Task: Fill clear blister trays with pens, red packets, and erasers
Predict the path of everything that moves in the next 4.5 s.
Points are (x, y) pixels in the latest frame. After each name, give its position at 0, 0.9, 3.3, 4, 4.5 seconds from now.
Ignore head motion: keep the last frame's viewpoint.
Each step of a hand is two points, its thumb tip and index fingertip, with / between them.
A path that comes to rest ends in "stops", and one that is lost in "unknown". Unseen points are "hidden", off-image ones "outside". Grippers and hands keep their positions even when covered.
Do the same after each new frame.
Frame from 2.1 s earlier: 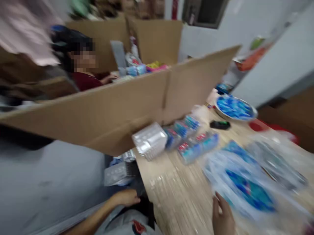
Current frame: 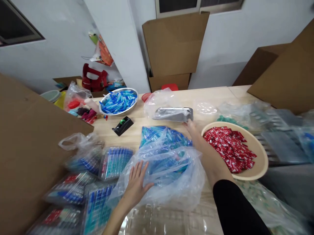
rectangular metal tray: (173, 114) (246, 145) (187, 125) stops
clear plastic bag of blue pens: (164, 166) (166, 192) (168, 166) (170, 171) (169, 177)
left hand: (149, 180)/(147, 163) (128, 202)/(134, 166) (152, 141)/(150, 145) (139, 133)/(143, 136) (147, 158)/(138, 144)
right hand: (187, 111)/(187, 111) outside (186, 187)/(197, 166) (203, 154)/(200, 149) unknown

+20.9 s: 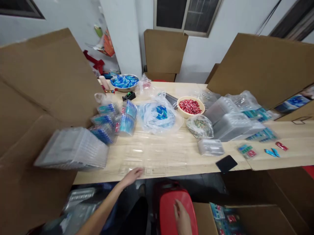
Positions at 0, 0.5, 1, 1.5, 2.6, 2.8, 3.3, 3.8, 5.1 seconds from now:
bunch of blue and teal pens: hidden hidden hidden hidden hidden hidden (168, 111) (167, 109) (153, 120)
blue and teal pen: hidden hidden hidden hidden hidden hidden hidden (172, 108) (165, 114)
left hand: (144, 172)/(143, 172) (139, 141)/(140, 143) (150, 122)/(152, 122) (152, 125)/(149, 124) (162, 119)/(160, 119) (163, 112)/(162, 113) (168, 106)/(168, 107) (172, 104)/(171, 108) (160, 112)/(160, 112)
right hand: (176, 207)/(172, 201) (180, 188)/(178, 183) (165, 135)/(162, 133) (167, 125)/(169, 125) (182, 124)/(179, 125) (183, 124)/(180, 125) (178, 110)/(172, 111) (174, 114)/(173, 115) (170, 122)/(167, 117)

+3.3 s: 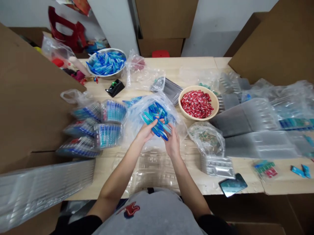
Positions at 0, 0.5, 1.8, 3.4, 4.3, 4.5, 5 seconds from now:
bunch of blue and teal pens: (158, 126) (149, 141) (101, 203) hidden (120, 174) (133, 181) (136, 178)
blue and teal pen: hidden (158, 137) (123, 194) (169, 162) (149, 144) (150, 147) (150, 140)
blue and teal pen: hidden hidden hidden (179, 169) (155, 148) (157, 151) (155, 148)
left hand: (158, 119)/(159, 117) (155, 137)/(158, 132) (111, 191)/(123, 171) unknown
right hand: (173, 126)/(167, 123) (161, 146)/(161, 143) (139, 196)/(134, 188) (173, 167)/(172, 163) (159, 146)/(154, 143) (160, 147)/(155, 144) (161, 146)/(157, 141)

